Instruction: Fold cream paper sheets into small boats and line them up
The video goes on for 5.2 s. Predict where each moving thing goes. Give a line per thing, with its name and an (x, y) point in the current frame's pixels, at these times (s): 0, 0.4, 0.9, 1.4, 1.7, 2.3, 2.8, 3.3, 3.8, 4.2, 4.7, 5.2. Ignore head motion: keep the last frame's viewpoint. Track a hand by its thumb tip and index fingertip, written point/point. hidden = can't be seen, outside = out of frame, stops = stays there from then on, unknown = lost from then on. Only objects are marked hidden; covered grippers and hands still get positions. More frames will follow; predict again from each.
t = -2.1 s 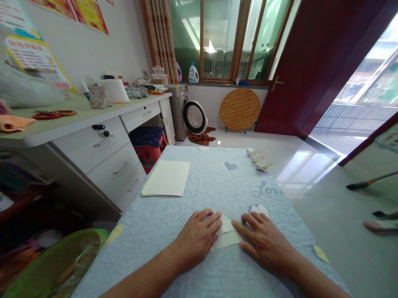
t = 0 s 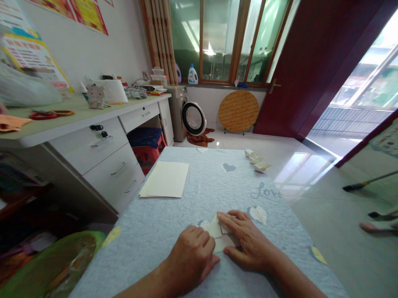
left hand: (216, 257)/(212, 253) (219, 258)/(221, 237) (220, 260)/(221, 239) (213, 237)/(215, 243) (211, 236)/(212, 240) (214, 233)/(213, 238) (207, 227)/(205, 231) (202, 228)/(203, 230) (213, 243)/(219, 237) (209, 246)/(216, 239) (194, 249)/(204, 240) (190, 248)/(200, 242)
right hand: (228, 251)/(217, 219) (234, 251)/(223, 238) (229, 240)/(231, 248) (229, 236)/(229, 243) (226, 234)/(229, 244) (229, 231)/(233, 239) (234, 228)/(238, 235) (237, 228)/(240, 233) (231, 235)/(228, 239) (229, 246)/(217, 236) (241, 250)/(229, 237) (257, 247)/(242, 243)

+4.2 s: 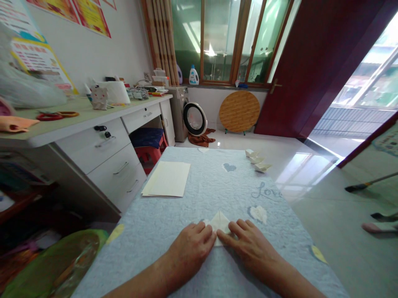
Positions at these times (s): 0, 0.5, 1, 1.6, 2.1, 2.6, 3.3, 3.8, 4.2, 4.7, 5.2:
folded cream paper sheet: (220, 229) (219, 231) (221, 231) (218, 226) (217, 219) (223, 215) (225, 211) (220, 220) (221, 218) stops
left hand: (210, 244)/(216, 237) (195, 247)/(205, 238) (192, 246)/(200, 240) (197, 242)/(199, 246) (222, 214)/(216, 204) (217, 202)/(213, 210) (216, 216)/(212, 193) (210, 229)/(211, 232) (209, 225)/(208, 228) (209, 216)/(205, 222) (205, 217)/(202, 221)
right hand: (230, 244)/(218, 234) (242, 248)/(229, 236) (257, 245)/(242, 241) (231, 217)/(230, 205) (226, 209)/(228, 196) (220, 215)/(217, 209) (234, 215)/(231, 218) (232, 230)/(227, 229) (237, 226)/(238, 230) (237, 221)/(238, 227) (236, 221)/(239, 227)

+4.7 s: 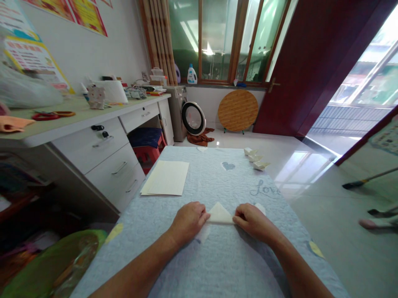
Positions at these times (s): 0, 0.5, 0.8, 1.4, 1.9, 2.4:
left hand: (208, 214)/(204, 220) (204, 215)/(201, 219) (204, 214)/(201, 218) (204, 216)/(202, 218) (205, 215)/(208, 213) (210, 232)/(216, 225)

